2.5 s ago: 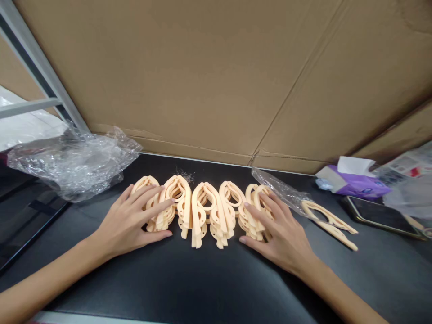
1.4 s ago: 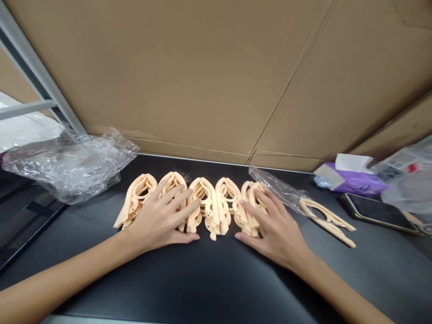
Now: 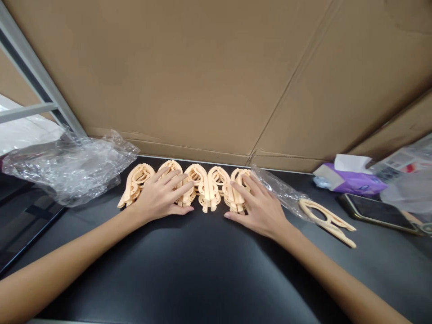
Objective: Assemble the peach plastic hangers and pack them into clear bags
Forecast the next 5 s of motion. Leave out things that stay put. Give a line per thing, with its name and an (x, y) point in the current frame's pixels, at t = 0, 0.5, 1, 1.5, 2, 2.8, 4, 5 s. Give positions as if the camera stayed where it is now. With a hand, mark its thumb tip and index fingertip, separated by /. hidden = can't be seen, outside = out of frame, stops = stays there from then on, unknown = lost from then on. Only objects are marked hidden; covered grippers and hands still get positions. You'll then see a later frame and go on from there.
clear plastic bag: (279, 190) (279, 190) (291, 195) (258, 294) (178, 278) (178, 286) (168, 275) (162, 283)
peach folding hanger: (327, 221) (327, 221) (323, 215) outside (219, 256) (210, 256) (179, 248) (162, 255)
left hand: (191, 206)/(192, 185) (215, 202)/(232, 195) (291, 207)/(291, 207) outside (158, 317)/(177, 264) (187, 313)/(199, 240) (180, 295)/(188, 233) (139, 305)/(160, 230)
right hand: (227, 212)/(231, 182) (330, 226)/(319, 218) (321, 226)/(316, 216) outside (229, 282)/(221, 272) (213, 272)/(214, 258) (202, 281)/(185, 262) outside/(169, 268)

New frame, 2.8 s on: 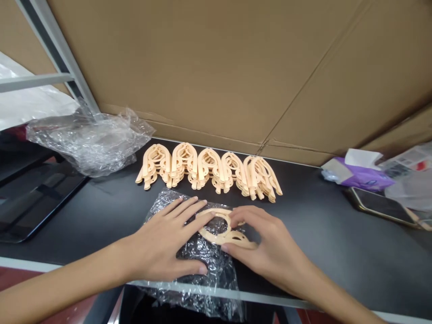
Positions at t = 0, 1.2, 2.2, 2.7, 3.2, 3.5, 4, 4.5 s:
clear plastic bag: (194, 252) (185, 243) (181, 246) (181, 246) (176, 252) (179, 247) (181, 241) (200, 234)
peach folding hanger: (225, 229) (196, 221) (181, 224) (177, 226) (170, 232) (170, 221) (175, 212) (179, 211)
left hand: (206, 272)/(214, 214) (200, 257)/(204, 208) (162, 264)/(178, 203) (162, 265)/(179, 207) (164, 264)/(179, 207) (165, 260)/(180, 205) (166, 260)/(184, 209) (167, 256)/(186, 214)
right hand: (229, 241)/(230, 229) (219, 248)/(202, 232) (223, 290)/(191, 234) (225, 234)/(205, 233) (193, 248)/(172, 220) (192, 230)/(174, 209) (203, 218)/(194, 210) (251, 179)/(264, 163)

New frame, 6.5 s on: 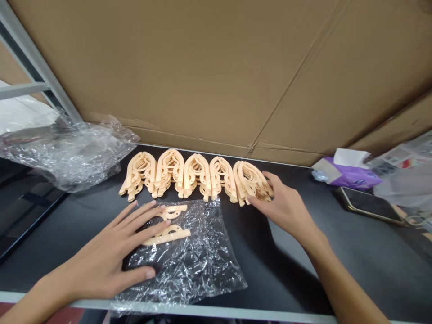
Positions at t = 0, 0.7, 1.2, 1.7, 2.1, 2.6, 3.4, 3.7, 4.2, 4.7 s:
clear plastic bag: (181, 252) (181, 252) (181, 252) (177, 257) (176, 255) (170, 256) (166, 260) (167, 260) (165, 264) (166, 263)
peach folding hanger: (254, 179) (254, 177) (257, 177) (233, 252) (216, 249) (180, 266) (165, 272) (158, 276) (148, 279) (144, 276)
left hand: (151, 269)/(169, 225) (151, 267)/(168, 223) (151, 267)/(169, 224) (143, 259)/(161, 219) (148, 266)/(163, 217) (149, 263)/(162, 215) (150, 267)/(163, 212) unknown
right hand: (253, 195)/(258, 175) (257, 193)/(258, 180) (269, 193)/(273, 181) (255, 276)/(243, 253) (240, 267)/(229, 241) (205, 276)/(193, 243) (195, 289)/(175, 259) (196, 288)/(180, 257) (184, 272)/(177, 261) (180, 262)/(184, 271)

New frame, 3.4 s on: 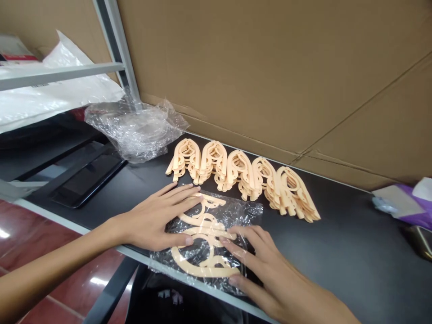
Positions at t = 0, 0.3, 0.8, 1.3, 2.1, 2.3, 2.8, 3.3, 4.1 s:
peach folding hanger: (205, 252) (197, 253) (189, 253) (187, 249) (189, 246) stops
peach folding hanger: hidden hidden hidden hidden (295, 185) (296, 186) (326, 193) (269, 247) (213, 213)
right hand: (234, 277)/(216, 244) (234, 277)/(221, 243) (223, 258)/(216, 245) (225, 248)/(226, 257) (291, 199)/(300, 186) (288, 197)/(304, 182) (331, 208)/(348, 195) (294, 270)/(299, 249) (237, 235)/(235, 207)

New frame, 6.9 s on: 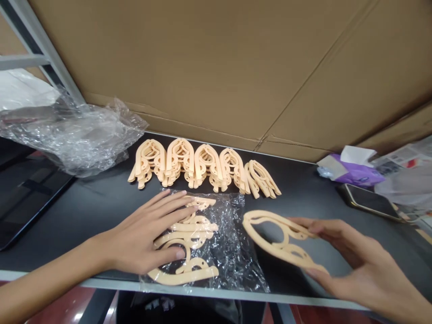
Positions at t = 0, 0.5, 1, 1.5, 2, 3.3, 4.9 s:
peach folding hanger: (282, 239) (214, 256) (199, 257) (186, 257) stops
left hand: (182, 251)/(197, 208) (182, 254)/(197, 208) (181, 256)/(197, 207) (182, 254)/(198, 208) (182, 253)/(198, 208) (184, 253)/(202, 209) (195, 264)/(214, 220)
right hand: (303, 259)/(309, 235) (246, 273)/(236, 247) (237, 270)/(225, 233) (226, 270)/(220, 233) (258, 204)/(258, 194) (226, 267)/(219, 231) (282, 181)/(281, 177)

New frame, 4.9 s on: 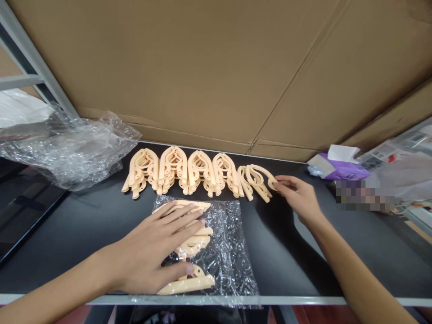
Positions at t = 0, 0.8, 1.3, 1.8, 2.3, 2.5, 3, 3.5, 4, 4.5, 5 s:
peach folding hanger: (262, 180) (289, 186) (290, 192) (290, 198) (290, 204) (289, 205) (290, 205) (290, 206) (292, 211) (289, 210) (288, 209)
left hand: (191, 271)/(208, 225) (178, 224)/(191, 205) (173, 219)/(186, 214) stops
right hand: (274, 183)/(273, 179) (314, 193)/(308, 192) unknown

